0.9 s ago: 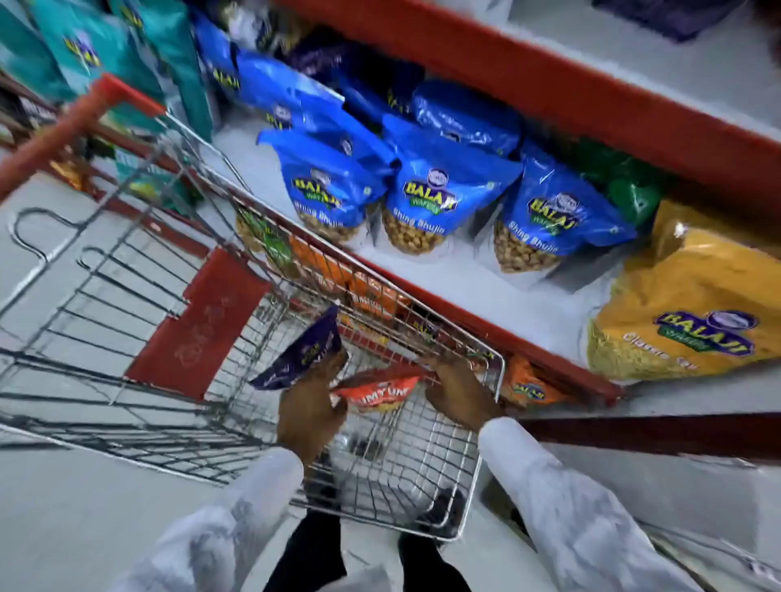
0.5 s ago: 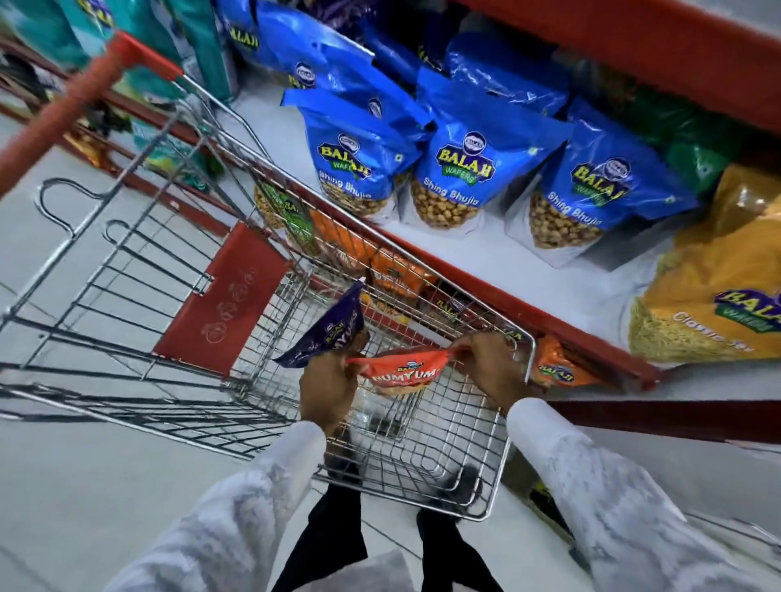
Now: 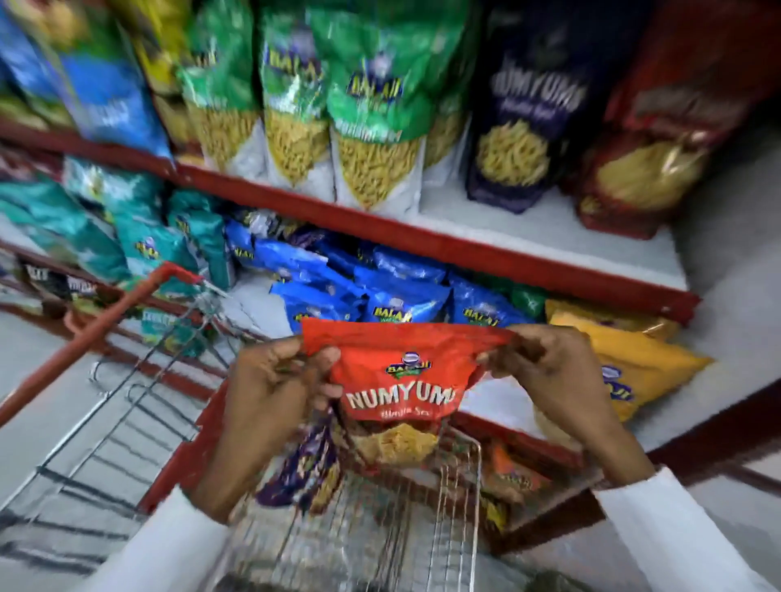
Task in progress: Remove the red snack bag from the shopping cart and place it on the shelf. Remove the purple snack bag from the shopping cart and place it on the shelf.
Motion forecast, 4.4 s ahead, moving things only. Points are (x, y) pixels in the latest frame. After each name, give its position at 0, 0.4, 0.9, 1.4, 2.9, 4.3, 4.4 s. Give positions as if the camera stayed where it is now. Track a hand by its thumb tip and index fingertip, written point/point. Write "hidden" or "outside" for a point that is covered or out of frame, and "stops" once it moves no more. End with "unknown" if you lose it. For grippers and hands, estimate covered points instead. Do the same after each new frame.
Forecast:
red Numyums snack bag: (398, 393) (496, 249) (687, 112) (749, 121) hidden (757, 112) (757, 112)
purple Numyums snack bag: (304, 470) hidden hidden hidden (316, 417) (608, 16) (594, 45)
left hand: (334, 350)/(340, 345) (448, 108)/(452, 114) outside (777, 1)/outside (282, 449)/(289, 453) outside outside
right hand: (481, 353)/(484, 358) (696, 144)/(712, 132) outside outside (362, 394)/(354, 395) outside outside

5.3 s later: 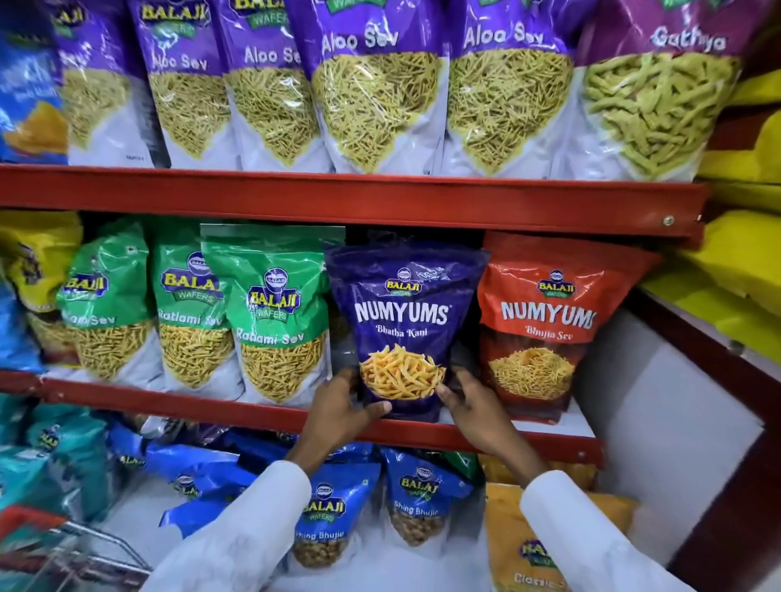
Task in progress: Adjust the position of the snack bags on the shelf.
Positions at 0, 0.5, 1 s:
left hand: (391, 406)/(371, 378) (384, 399)/(354, 368) (537, 393)/(486, 369)
right hand: (438, 384)/(441, 367) (475, 411)/(477, 381) (565, 407)/(574, 374)

